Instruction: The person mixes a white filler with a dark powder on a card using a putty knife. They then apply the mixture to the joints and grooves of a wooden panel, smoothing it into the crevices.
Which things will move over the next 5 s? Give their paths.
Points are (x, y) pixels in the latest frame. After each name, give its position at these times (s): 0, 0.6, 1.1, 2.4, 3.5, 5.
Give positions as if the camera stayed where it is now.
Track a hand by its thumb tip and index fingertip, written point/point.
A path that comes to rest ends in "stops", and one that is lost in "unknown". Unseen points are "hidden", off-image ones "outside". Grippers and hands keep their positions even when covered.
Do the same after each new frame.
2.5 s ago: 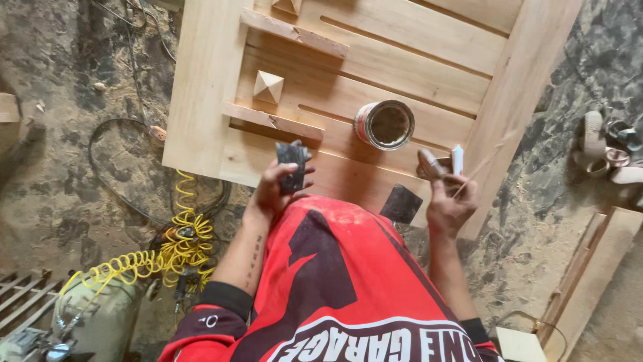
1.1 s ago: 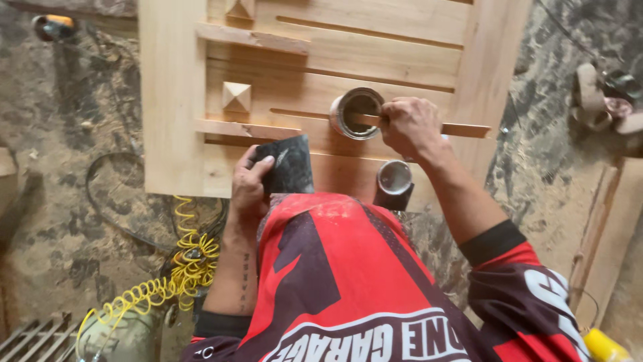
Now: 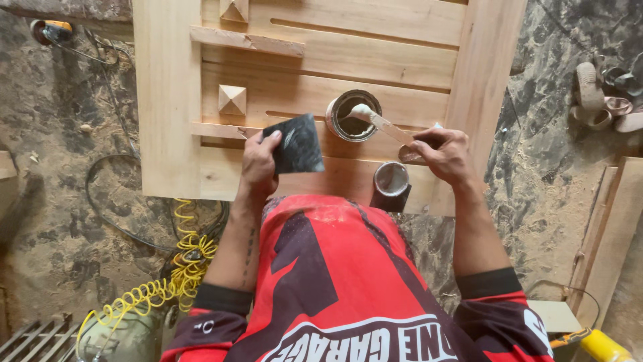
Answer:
dark square mixing card: (294, 145) (332, 129) (328, 126) (284, 147) (276, 151) (293, 151)
long wooden stir stick: (410, 139) (391, 154) (366, 151) (426, 161) (353, 140) (330, 167)
round metal can lid: (391, 179) (391, 179) (391, 179) (392, 177) (356, 111) (356, 111)
left hand: (279, 133)/(289, 130) (316, 113)/(331, 111) (311, 109)/(326, 110) (264, 138)/(273, 130) (254, 145)/(264, 136) (273, 133)/(290, 130)
right hand: (414, 142)/(415, 136) (408, 161)/(408, 151) (399, 158)/(401, 156) (390, 177)/(416, 165) (362, 135)/(363, 132) (353, 159)/(343, 135)

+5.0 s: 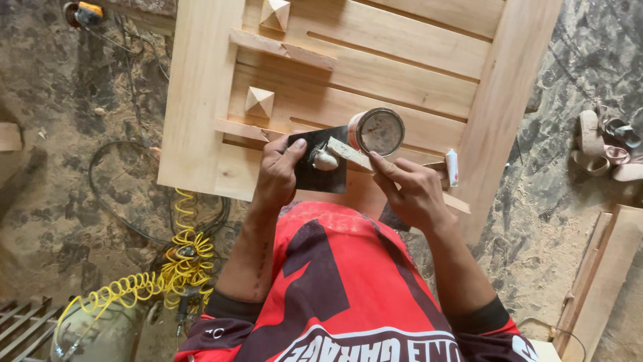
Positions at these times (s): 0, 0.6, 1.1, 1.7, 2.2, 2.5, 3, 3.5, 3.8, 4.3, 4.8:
dark square mixing card: (318, 160) (315, 158) (306, 166) (328, 155) (369, 148) (392, 169) (411, 181) (410, 180) (409, 175) (406, 176) (403, 174)
long wooden stir stick: (398, 176) (407, 163) (409, 140) (361, 124) stops
small white hardener tube: (452, 167) (452, 167) (452, 167) (447, 157) (437, 157) (426, 191) (433, 198) (431, 192) (427, 187) (428, 186) (432, 183)
left hand: (302, 140)/(318, 139) (300, 139)/(314, 138) (284, 153)/(292, 147) (309, 139)/(320, 138) (352, 134)/(369, 130) (373, 163)/(388, 138) (390, 175)/(407, 146) (392, 176)/(406, 144) (392, 177)/(406, 142) (392, 172)/(405, 139) (386, 162)/(405, 135)
right hand: (375, 175)/(369, 151) (395, 163)/(404, 144) (371, 139)/(385, 118) (443, 153)/(448, 152) (440, 153)/(437, 140) (424, 189)/(427, 176) (438, 198)/(438, 188) (437, 193)/(433, 186) (433, 189)/(434, 186) (441, 186)/(437, 185) (450, 192)/(444, 195)

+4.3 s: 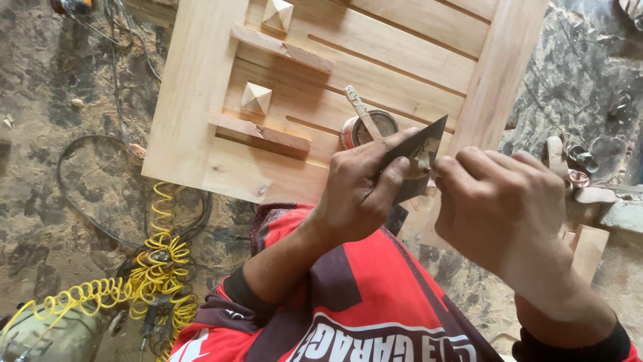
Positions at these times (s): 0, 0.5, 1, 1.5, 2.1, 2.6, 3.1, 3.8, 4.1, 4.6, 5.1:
dark square mixing card: (414, 161) (409, 162) (407, 163) (403, 162) (405, 164) (401, 164) (329, 162) (349, 199) (370, 215) (339, 270) (288, 351)
flat metal putty scraper: (396, 219) (396, 219) (396, 219) (396, 219) (396, 219) (396, 219) (396, 219) (403, 223) (409, 225) (392, 231) (380, 304)
small white hardener tube: (433, 173) (436, 171) (428, 176) (427, 165) (431, 162) (486, 166) (440, 203) (430, 213) stops
left hand: (401, 157)/(414, 125) (394, 148)/(411, 125) (392, 152)/(409, 127) (389, 150)/(406, 125) (390, 148)/(409, 137) (381, 146)/(398, 141) (302, 144)/(313, 138) (328, 183)/(337, 176) (348, 203)/(354, 195) (314, 261)/(319, 247) (261, 354)/(265, 342)
right hand: (445, 174)/(441, 173) (453, 181)/(447, 184) (447, 191)/(443, 190) (442, 168)/(441, 179) (437, 164)/(434, 165) (475, 164)/(481, 158) (438, 196)/(443, 197) (391, 238)/(401, 215) (379, 241)/(391, 221) (384, 229)/(389, 205) (379, 279)/(380, 268)

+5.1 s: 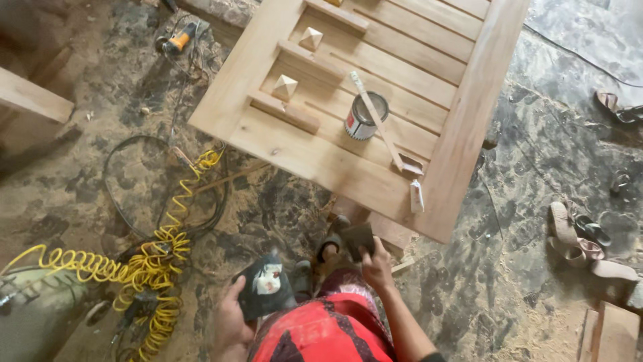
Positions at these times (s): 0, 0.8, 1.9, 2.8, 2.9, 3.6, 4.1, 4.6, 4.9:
dark square mixing card: (265, 285) (385, 273) (396, 332) (402, 301) (404, 300) (399, 300) (397, 305) (384, 307) (381, 305)
flat metal putty scraper: (359, 240) (482, 306) (475, 352) (487, 357) outside outside outside outside outside
left hand: (239, 277)/(245, 270) (364, 257)/(381, 244) (388, 305)/(414, 300) (386, 279)/(403, 270) (386, 278)/(402, 268) (381, 282)/(401, 274) (379, 290)/(399, 276) (366, 296)/(387, 277) (363, 295)/(384, 276)
right hand: (363, 246)/(366, 237) (467, 288)/(466, 269) (452, 315)/(470, 269) (472, 321)/(486, 307) (467, 333)/(474, 328) (467, 349)/(459, 342) (448, 340)/(446, 341) (424, 354)/(420, 354) (428, 358)/(420, 352)

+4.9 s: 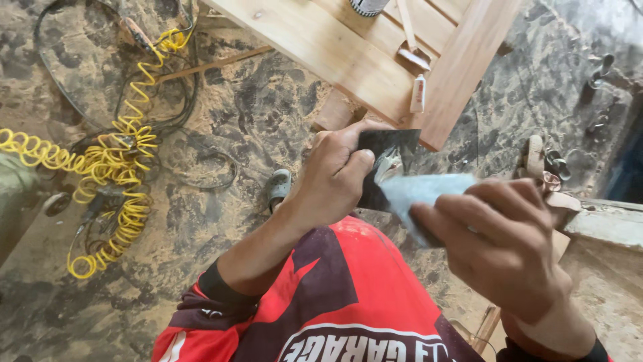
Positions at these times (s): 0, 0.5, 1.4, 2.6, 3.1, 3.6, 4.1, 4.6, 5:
dark square mixing card: (387, 166) (400, 171) (407, 181) (435, 197) (460, 196) (524, 197) (609, 190) outside outside
flat metal putty scraper: (425, 201) (439, 199) (438, 218) (458, 238) (476, 236) (541, 236) (624, 226) outside outside
left hand: (368, 151)/(394, 135) (380, 153)/(405, 142) (388, 168)/(403, 162) (421, 183)/(430, 178) (444, 183)/(456, 170) (515, 184)/(521, 181) (603, 174)/(606, 174) outside outside
right hand: (433, 220)/(427, 213) (435, 212)/(437, 207) (451, 222)/(445, 220) (477, 247)/(462, 239) (487, 248)/(477, 240) (554, 256)/(551, 236) (630, 243)/(633, 228) outside outside

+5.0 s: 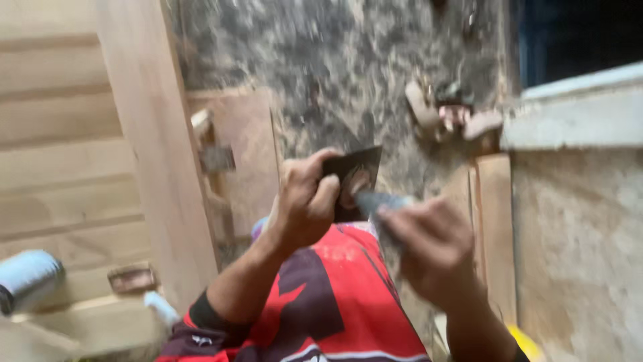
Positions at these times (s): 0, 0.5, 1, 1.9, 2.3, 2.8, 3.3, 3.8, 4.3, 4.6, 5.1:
dark square mixing card: (352, 183) outside outside outside outside outside outside outside outside outside outside
flat metal putty scraper: (383, 210) outside outside outside outside outside outside outside outside hidden hidden
left hand: (332, 173)/(346, 164) outside outside outside outside outside outside outside outside outside outside
right hand: (409, 237)/(389, 213) outside outside outside outside outside outside outside unknown

